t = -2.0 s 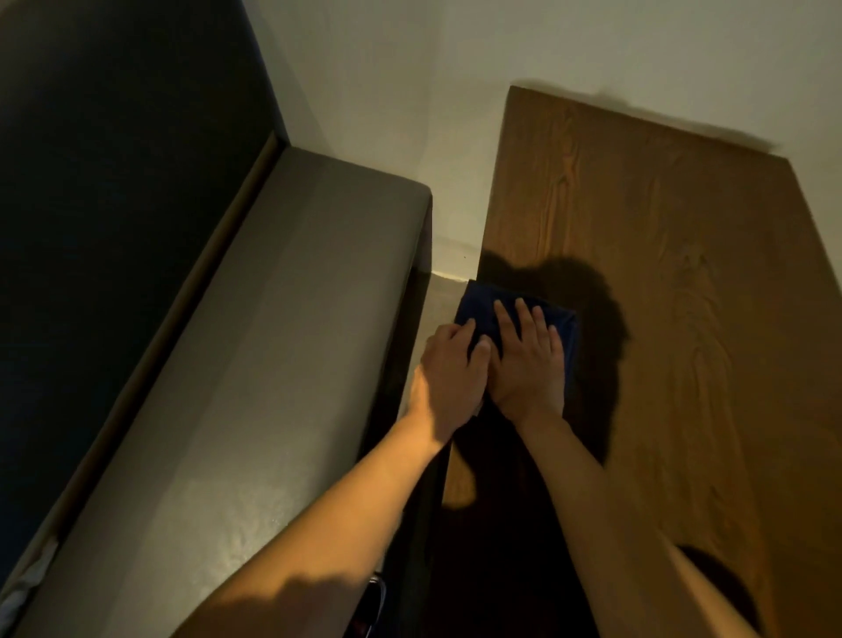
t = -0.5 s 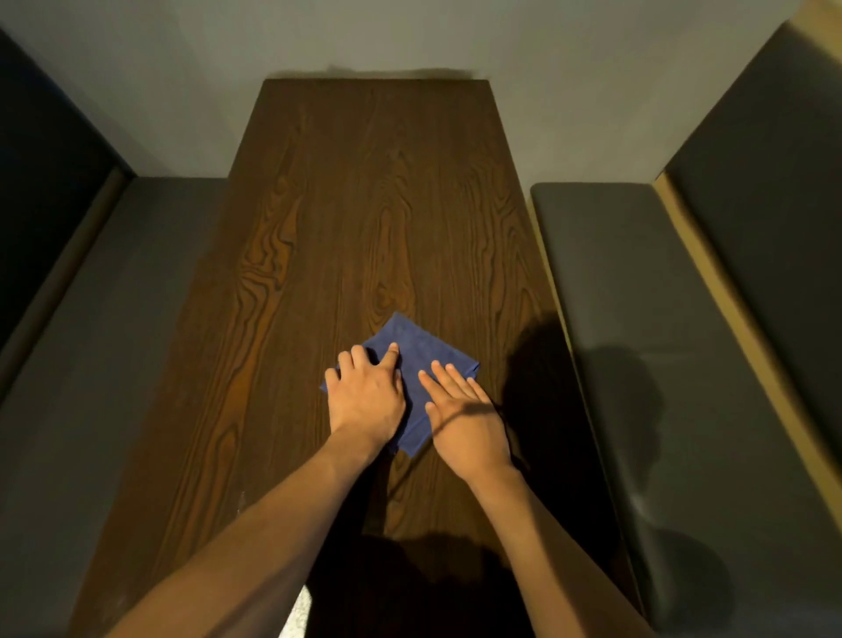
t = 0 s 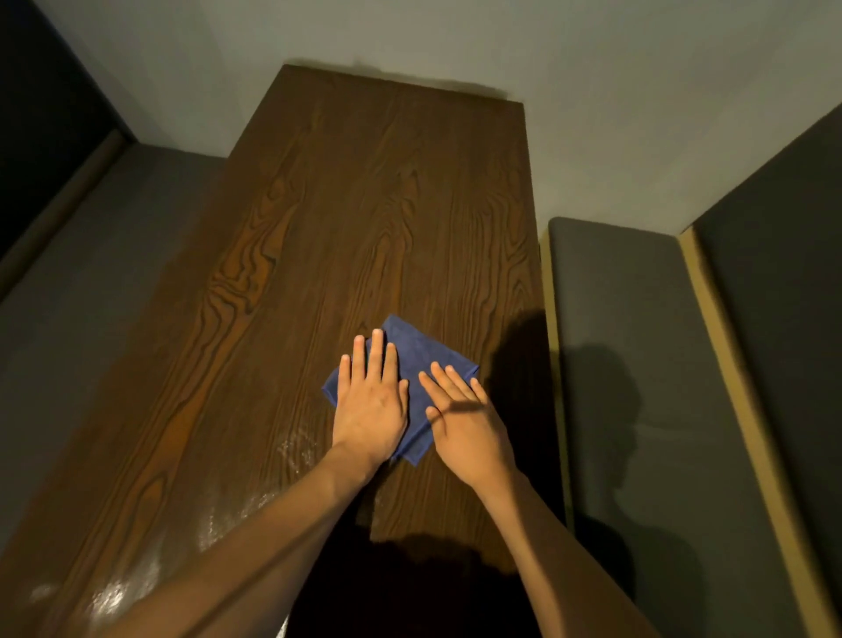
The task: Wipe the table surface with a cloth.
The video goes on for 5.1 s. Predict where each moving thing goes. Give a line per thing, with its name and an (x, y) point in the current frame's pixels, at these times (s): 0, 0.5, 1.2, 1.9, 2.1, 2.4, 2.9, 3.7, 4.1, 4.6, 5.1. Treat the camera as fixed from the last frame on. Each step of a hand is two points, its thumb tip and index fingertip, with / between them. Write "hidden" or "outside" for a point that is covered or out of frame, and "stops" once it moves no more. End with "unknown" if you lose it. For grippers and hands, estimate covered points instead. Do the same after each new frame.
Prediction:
blue cloth: (403, 387) (433, 321) (510, 289) (517, 244) (519, 259) (521, 289) (525, 382) outside outside outside (371, 547)
left hand: (404, 377)/(388, 344) (434, 309)/(423, 277) (516, 275)/(502, 250) (531, 233)/(517, 212) (533, 247)/(520, 224) (535, 278)/(523, 252) (545, 369)/(533, 334) outside outside outside outside/(123, 582)
right hand: (432, 406)/(425, 377) (460, 334)/(452, 309) (538, 298)/(529, 272) (539, 247)/(535, 229) (540, 263)/(538, 245) (543, 294)/(542, 275) (551, 388)/(550, 362) outside outside outside (326, 530)/(354, 484)

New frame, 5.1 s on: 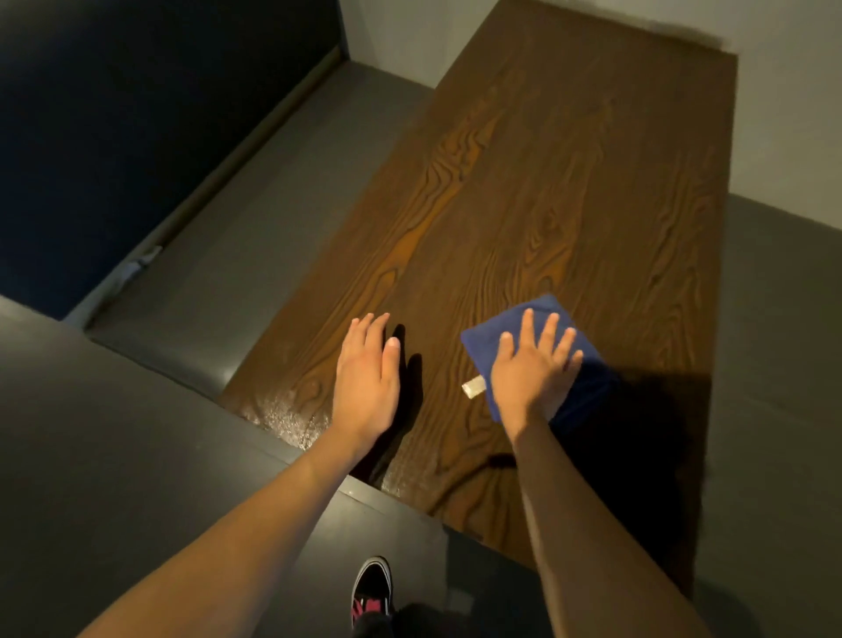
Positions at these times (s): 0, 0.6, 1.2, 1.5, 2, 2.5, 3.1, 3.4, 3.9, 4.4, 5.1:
blue cloth: (537, 366) (557, 325) (573, 234) (488, 227) (450, 241) (299, 376) (477, 462) (612, 554) outside outside (434, 523)
left hand: (387, 336)/(382, 314) (441, 279)/(435, 264) (480, 218)/(467, 213) (432, 208)/(412, 202) (332, 256)/(331, 260) (234, 302)/(259, 314) (333, 393)/(348, 381) (431, 512)/(442, 498) outside outside (392, 521)/(385, 530)
right hand: (507, 340)/(530, 319) (529, 304)/(550, 289) (549, 222)/(566, 210) (458, 227)/(469, 204) (419, 233)/(434, 212) (254, 388)/(269, 355) (454, 471)/(468, 434) (590, 568)/(603, 535) outside outside (458, 536)/(490, 515)

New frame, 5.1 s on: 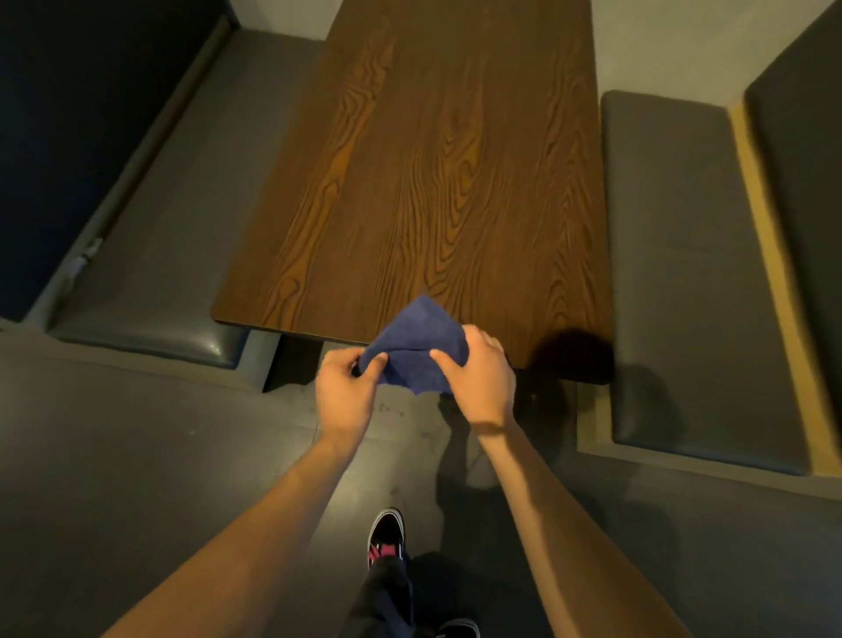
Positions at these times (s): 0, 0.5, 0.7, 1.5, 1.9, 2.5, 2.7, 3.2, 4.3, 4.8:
blue cloth: (416, 347) (426, 335) (433, 337) (690, 427) outside outside hidden hidden hidden outside
left hand: (382, 354)/(379, 364) (425, 371)/(426, 321) (430, 367)/(430, 323) (675, 424)/(675, 410) outside outside outside unknown
right hand: (436, 348)/(457, 333) (445, 360)/(456, 325) (454, 376)/(461, 333) (695, 422)/(702, 402) outside outside unknown

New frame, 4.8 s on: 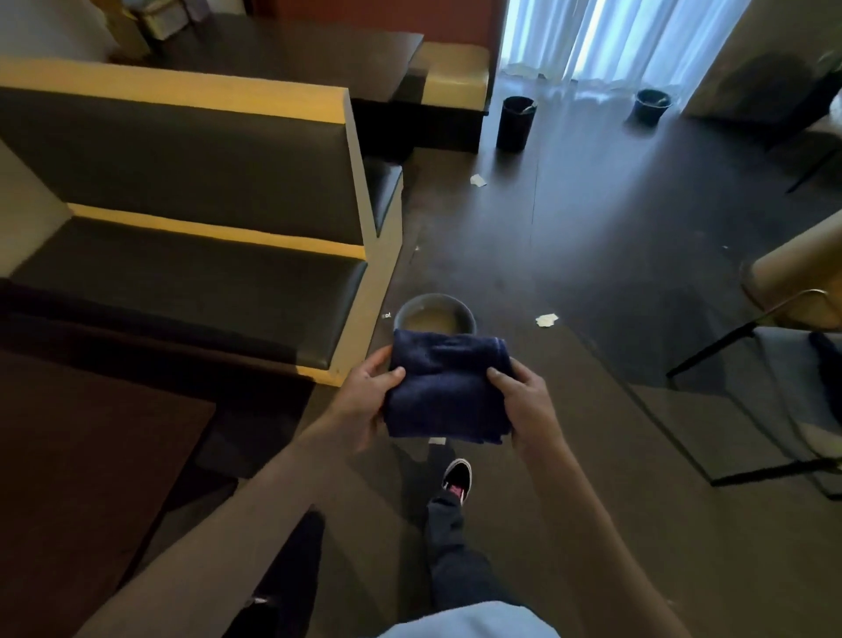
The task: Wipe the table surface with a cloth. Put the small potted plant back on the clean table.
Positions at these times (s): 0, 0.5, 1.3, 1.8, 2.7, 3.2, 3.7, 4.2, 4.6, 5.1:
blue cloth: (447, 387) (446, 282) (421, 343) (422, 350) (446, 341) (446, 341) hidden hidden hidden hidden
left hand: (404, 368)/(407, 343) (418, 275)/(417, 264) (404, 329)/(408, 330) (404, 334)/(407, 342) (491, 221)/(505, 232) (670, 133)/(690, 147) (831, 56)/outside outside outside outside
right hand: (485, 370)/(482, 353) (471, 279)/(465, 273) (438, 335)/(433, 334) (438, 346)/(433, 354) (536, 240)/(526, 237) (723, 162)/(713, 155) outside outside outside outside

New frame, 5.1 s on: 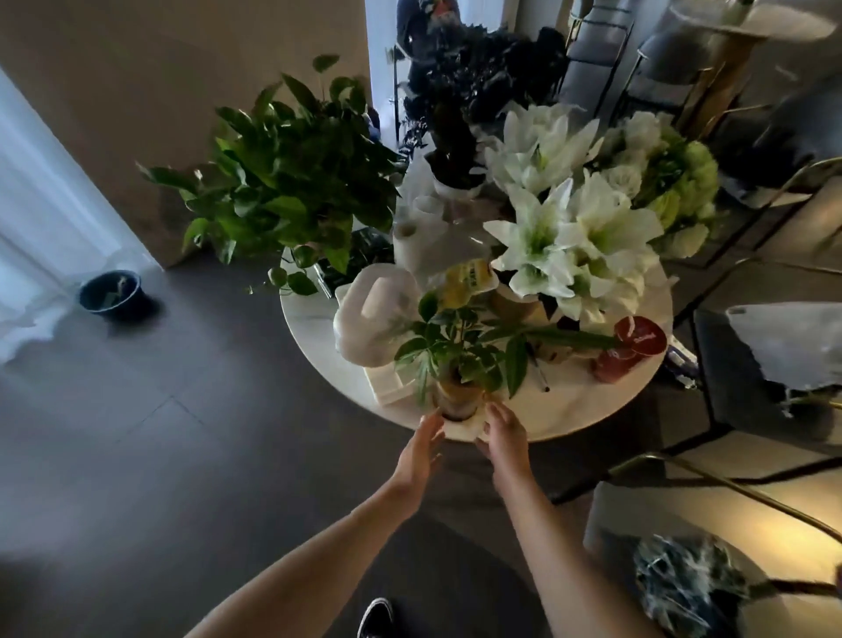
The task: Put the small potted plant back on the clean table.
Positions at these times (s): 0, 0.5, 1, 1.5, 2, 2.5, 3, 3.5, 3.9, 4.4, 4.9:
small plant in glass pot with wooden lid: (458, 391) (458, 392) (497, 404) outside hidden hidden hidden hidden hidden hidden hidden
left hand: (433, 414)/(445, 413) (442, 392)/(445, 378) (492, 402)/(478, 369) outside unknown
right hand: (487, 407)/(482, 403) (471, 383)/(478, 378) (505, 405)/(524, 396) outside unknown

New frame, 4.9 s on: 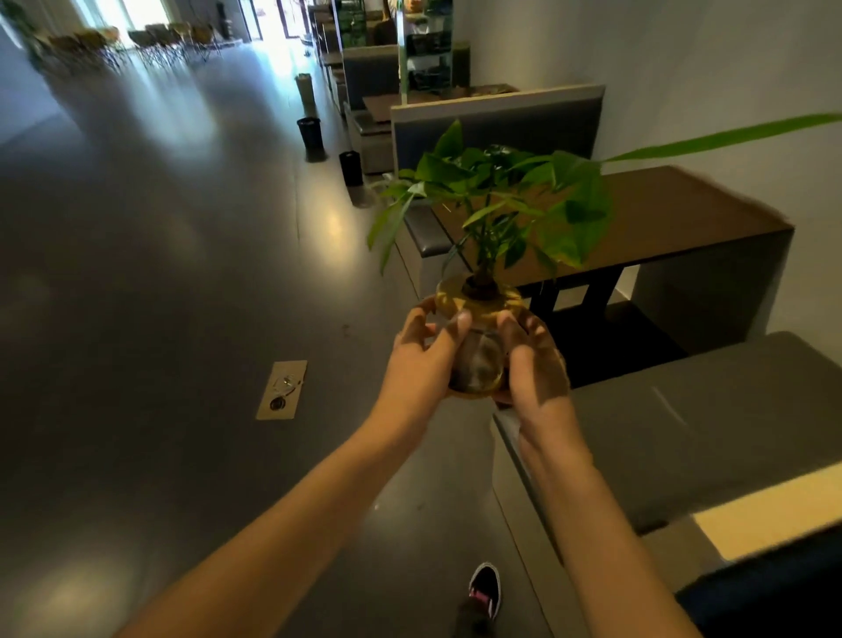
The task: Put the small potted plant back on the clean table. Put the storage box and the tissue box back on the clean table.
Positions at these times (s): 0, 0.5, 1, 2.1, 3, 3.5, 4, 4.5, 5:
small plant in glass pot with wooden lid: (478, 329) (495, 173) (488, 121) (593, 109) (692, 129) (710, 143) (699, 154) (698, 150) (711, 122)
left hand: (464, 314)/(462, 305) (488, 167)/(473, 169) (483, 118)/(476, 126) (590, 108)/(579, 114) (687, 132)/(682, 132) (697, 149)/(698, 146) (687, 159)/(685, 159) (685, 154)/(686, 158) (676, 124)/(682, 128)
right hand: (498, 315)/(492, 307) (506, 187)/(504, 183) (500, 134)/(504, 139) (594, 117)/(594, 135) (697, 132)/(699, 143) (712, 148)/(713, 157) (701, 161)/(704, 168) (697, 158)/(698, 167) (694, 128)/(691, 130)

